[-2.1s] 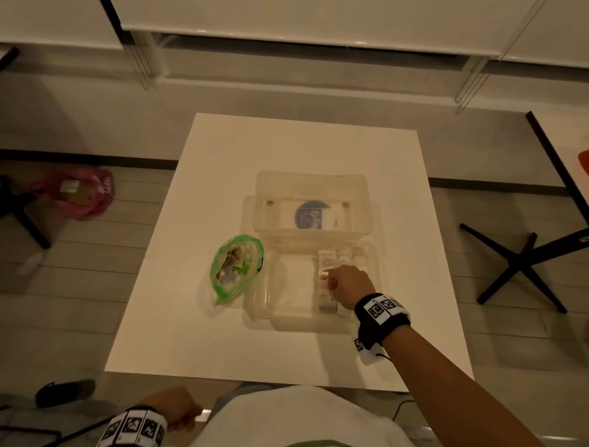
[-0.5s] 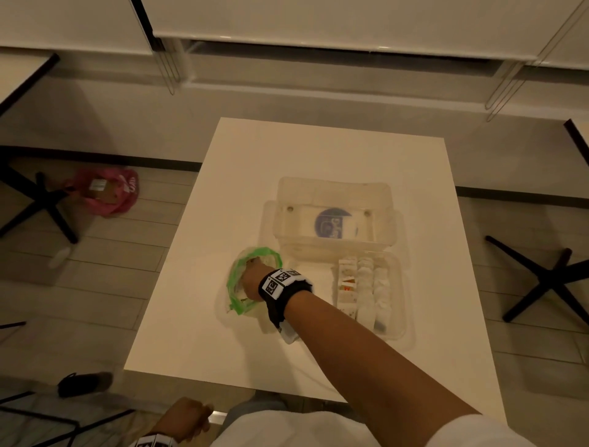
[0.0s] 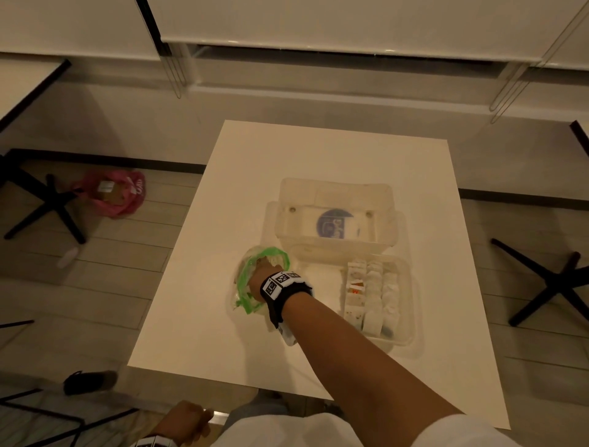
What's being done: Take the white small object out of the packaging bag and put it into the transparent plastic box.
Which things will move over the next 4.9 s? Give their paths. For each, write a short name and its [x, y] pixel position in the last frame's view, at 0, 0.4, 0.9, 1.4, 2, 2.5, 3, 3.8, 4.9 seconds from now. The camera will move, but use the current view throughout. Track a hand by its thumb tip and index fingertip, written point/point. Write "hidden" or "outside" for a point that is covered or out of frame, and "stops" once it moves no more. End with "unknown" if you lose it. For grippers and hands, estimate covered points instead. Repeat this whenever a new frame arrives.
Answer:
small white sachet: hidden hidden hidden hidden [272, 266] [290, 267] [291, 266] [305, 262] [312, 278]
left hand: [214, 406]/[205, 434] [213, 403]/[204, 434] [213, 402]/[202, 432] [215, 399]/[203, 428] [252, 278]/[255, 275] [283, 262]/[286, 262] [283, 260]/[283, 263] [297, 254]/[303, 258] [312, 265]/[327, 271]
right hand: [252, 285]/[259, 258] [250, 291]/[256, 269] [253, 296]/[252, 271] [249, 280]/[249, 282] [280, 274]/[286, 266] [301, 260]/[305, 258] [407, 293]/[417, 290] [317, 256]/[315, 252] [320, 261]/[314, 261]

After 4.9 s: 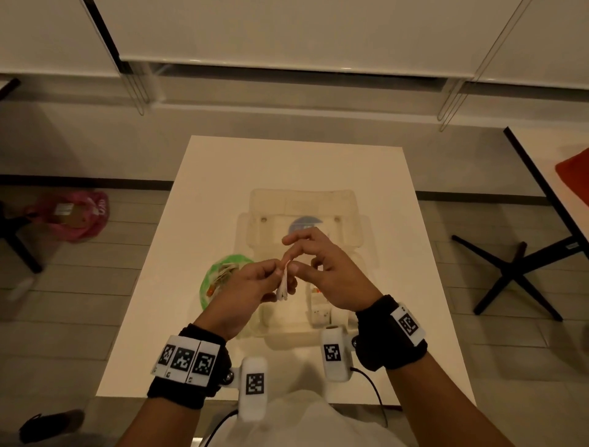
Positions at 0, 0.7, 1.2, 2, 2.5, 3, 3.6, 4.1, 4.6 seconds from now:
small white sachet: [283, 281] [290, 272] [319, 280] [318, 287] hidden hidden hidden hidden hidden
small white sachet with orange tag: hidden hidden hidden hidden hidden [219, 288] [236, 274] [234, 276] [237, 271]
left hand: [283, 269]/[298, 274] [285, 272]/[280, 277] [257, 318]/[245, 327] unknown
right hand: [290, 264]/[284, 264] [294, 261]/[292, 259] [324, 280]/[321, 282] [317, 294]/[313, 284] unknown

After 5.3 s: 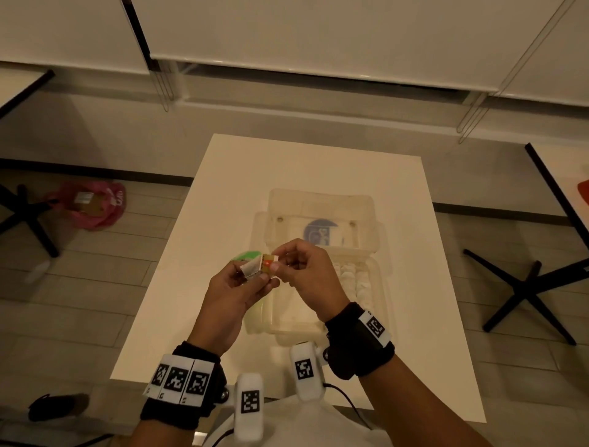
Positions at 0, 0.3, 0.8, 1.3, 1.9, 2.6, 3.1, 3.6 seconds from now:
small white sachet with orange tag: [259, 265] [261, 264] [265, 263] [280, 260] [284, 263] [293, 268] [322, 270] hidden
left hand: [264, 276]/[264, 261] [267, 272]/[265, 259] [269, 265]/[267, 259] [271, 255]/[273, 254] [272, 257]/[275, 256] [288, 259]/[290, 252] [231, 355]/[218, 376] unknown
right hand: [274, 264]/[275, 254] [279, 255]/[274, 248] [275, 260]/[275, 248] [283, 252]/[283, 249] [299, 246]/[294, 238] [297, 255]/[298, 256] [328, 265]/[327, 267] unknown

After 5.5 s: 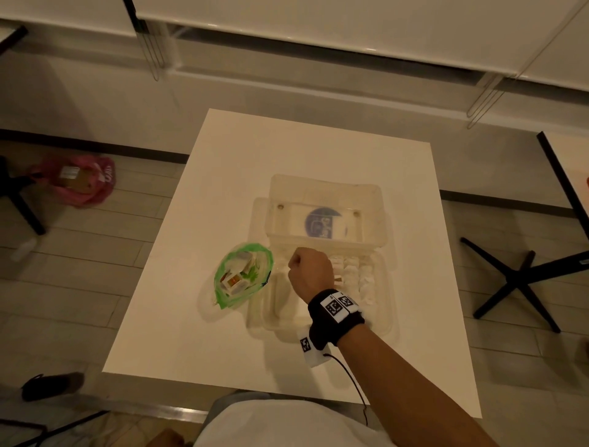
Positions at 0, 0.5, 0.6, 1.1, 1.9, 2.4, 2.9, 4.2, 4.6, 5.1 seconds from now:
small white sachet with orange tag: hidden hidden hidden hidden [297, 274] [305, 280] [308, 280] [320, 275] stops

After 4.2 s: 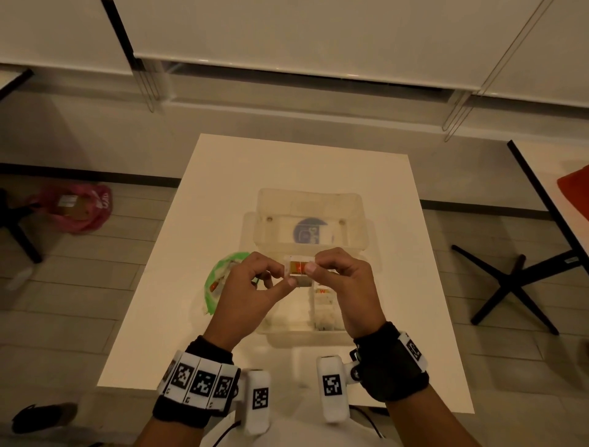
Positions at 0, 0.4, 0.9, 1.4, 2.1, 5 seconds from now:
left hand: [295, 282]/[285, 279] [285, 269]/[283, 271] [281, 259]/[281, 258] [287, 257]/[289, 262] [292, 270]/[292, 271] [182, 417]/[176, 435]
right hand: [308, 269]/[313, 272] [307, 267]/[311, 270] [306, 265]/[312, 268] [300, 278]/[309, 275] [308, 266]/[307, 267] [230, 293]/[224, 288]

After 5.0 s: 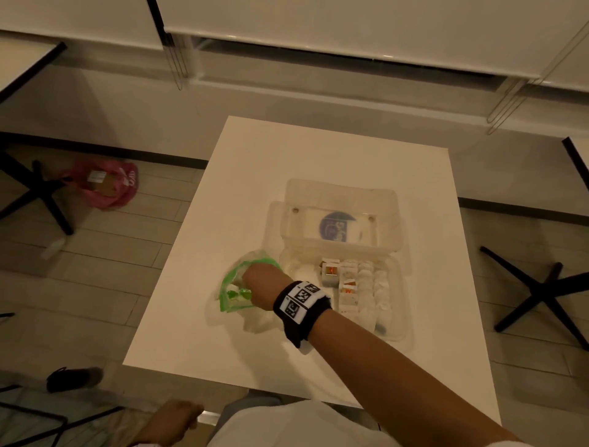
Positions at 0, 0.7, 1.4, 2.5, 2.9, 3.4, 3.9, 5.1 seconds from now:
clear packaging bag with green rim: [243, 282] [257, 279] [251, 283] stops
small white sachet: hidden [305, 276] [319, 275] [323, 276] [328, 283] [325, 289] [324, 286] [341, 272]
left hand: [202, 403]/[196, 421] [241, 294]/[232, 296] [299, 270]/[297, 269] [320, 268]/[321, 272] [322, 273]/[322, 276] [326, 274]/[327, 276] [321, 268]/[322, 271] [330, 264]/[327, 267]
right hand: [255, 287]/[249, 280] [308, 279]/[311, 272] [329, 267]/[333, 266] [331, 284]/[331, 279] [332, 284]/[332, 287] [337, 278]/[335, 282] [332, 289]/[336, 288] [346, 265]/[350, 265]

